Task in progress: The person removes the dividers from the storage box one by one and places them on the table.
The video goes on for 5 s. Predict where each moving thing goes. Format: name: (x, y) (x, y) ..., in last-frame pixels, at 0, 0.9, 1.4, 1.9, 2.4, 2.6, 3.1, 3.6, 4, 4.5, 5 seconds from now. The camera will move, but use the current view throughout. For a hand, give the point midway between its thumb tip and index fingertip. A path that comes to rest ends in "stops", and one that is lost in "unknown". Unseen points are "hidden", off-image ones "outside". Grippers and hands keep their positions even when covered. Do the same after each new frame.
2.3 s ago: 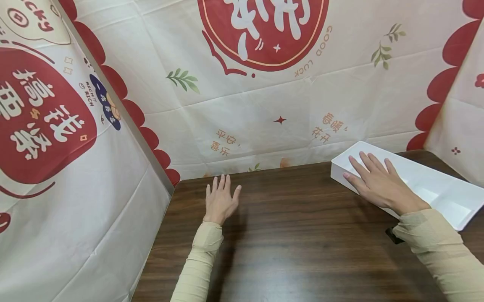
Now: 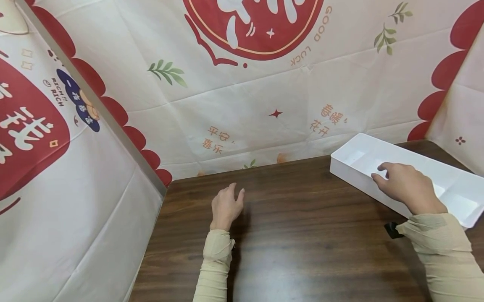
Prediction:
white plastic storage box: (411, 179) (408, 179) (402, 180) (387, 180) (370, 180) (362, 181) (344, 182) (330, 185) (314, 187) (309, 189) (302, 192)
white plastic divider: (444, 192) (444, 192) (436, 196) (421, 193) (402, 192) (395, 192) (378, 188) (359, 189) (343, 185) (336, 187) (329, 188)
right hand: (387, 175) (386, 182) (381, 182) (367, 185) (351, 188) (344, 190) (332, 195) (321, 198) (309, 202) (305, 207) (301, 211)

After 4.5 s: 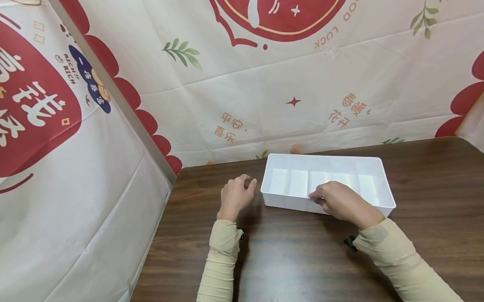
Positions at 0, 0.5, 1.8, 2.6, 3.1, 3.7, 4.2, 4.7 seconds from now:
white plastic storage box: (327, 184) (319, 186) (304, 189) stops
white plastic divider: (358, 182) (350, 183) (333, 181) (328, 180) stops
left hand: (261, 179) (259, 180) (254, 189) stops
right hand: (322, 202) (318, 206) (303, 209) (332, 177) stops

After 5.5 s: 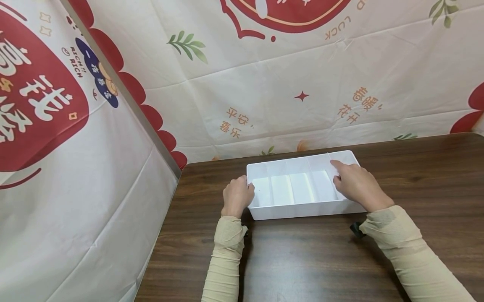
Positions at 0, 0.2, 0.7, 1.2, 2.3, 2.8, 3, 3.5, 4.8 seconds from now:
white plastic divider: (335, 176) (335, 176) (335, 176) (335, 175) (337, 174) (338, 172) (338, 171) (339, 170) (342, 168)
right hand: (341, 170) (341, 171) (342, 174) (341, 172) (342, 169) (343, 168) (344, 167) (345, 167) (348, 162)

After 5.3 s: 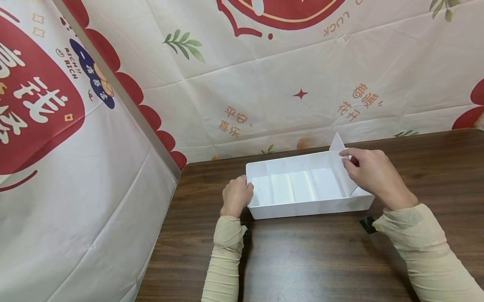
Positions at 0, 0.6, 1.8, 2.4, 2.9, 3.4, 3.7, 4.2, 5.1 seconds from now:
white plastic divider: (343, 164) (348, 162) (397, 154) (404, 159) (400, 162) (398, 168) (396, 170) (395, 174) (396, 177)
right hand: (351, 159) (357, 157) (408, 148) (416, 153) (412, 156) (409, 162) (407, 164) (405, 168) (410, 173)

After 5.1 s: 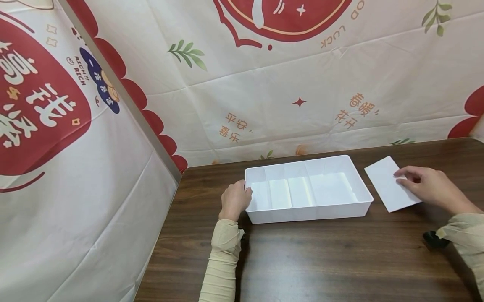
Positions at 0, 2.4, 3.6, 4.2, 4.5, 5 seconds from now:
right hand: (405, 180) (409, 187) (397, 178) (370, 171) (357, 172) (343, 173)

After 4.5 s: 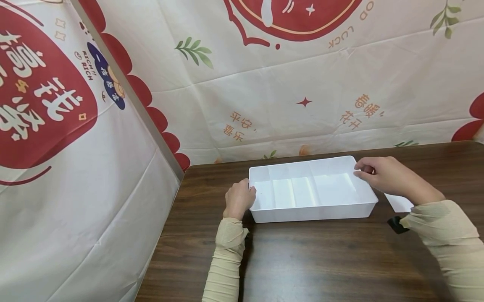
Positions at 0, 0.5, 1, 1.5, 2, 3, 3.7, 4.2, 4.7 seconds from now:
right hand: (363, 173) (348, 174) (335, 177) (324, 180) (317, 184) (316, 189) stops

